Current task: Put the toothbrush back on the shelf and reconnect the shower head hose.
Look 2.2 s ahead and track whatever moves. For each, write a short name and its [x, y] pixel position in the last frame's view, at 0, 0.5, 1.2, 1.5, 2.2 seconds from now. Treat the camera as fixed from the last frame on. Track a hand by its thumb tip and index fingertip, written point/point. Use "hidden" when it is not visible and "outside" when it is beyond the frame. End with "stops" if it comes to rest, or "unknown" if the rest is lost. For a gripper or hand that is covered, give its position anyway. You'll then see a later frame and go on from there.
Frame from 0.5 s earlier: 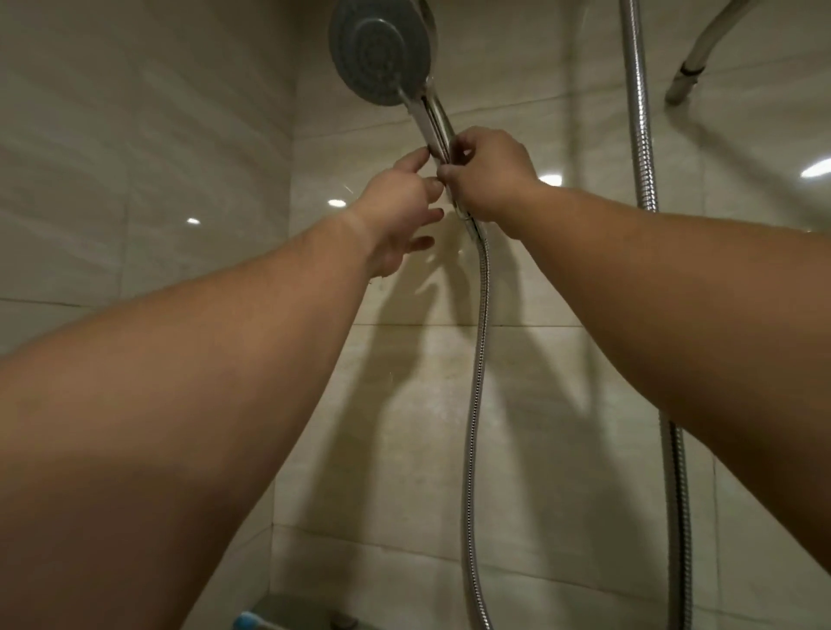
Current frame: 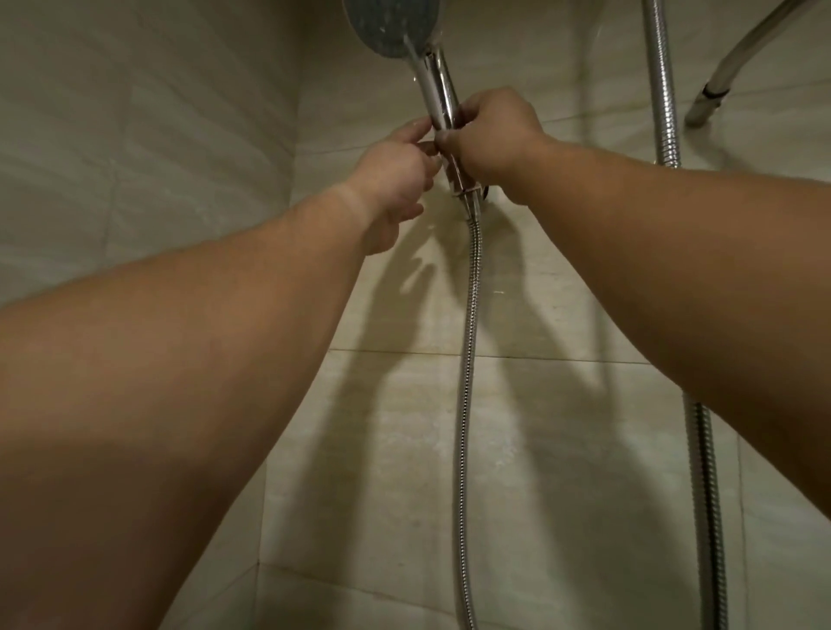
chrome handheld shower head with hose: [435, 81] [439, 61] [451, 41] [454, 56] [453, 60]
left hand: [431, 173]/[433, 127] [437, 167]/[430, 121] [439, 220]/[447, 176] [442, 225]/[439, 180] [461, 195]/[473, 143]
right hand: [437, 139]/[440, 134] [441, 113]/[448, 112] [455, 79]/[465, 90] [457, 99]/[466, 103] [454, 121]/[458, 132]

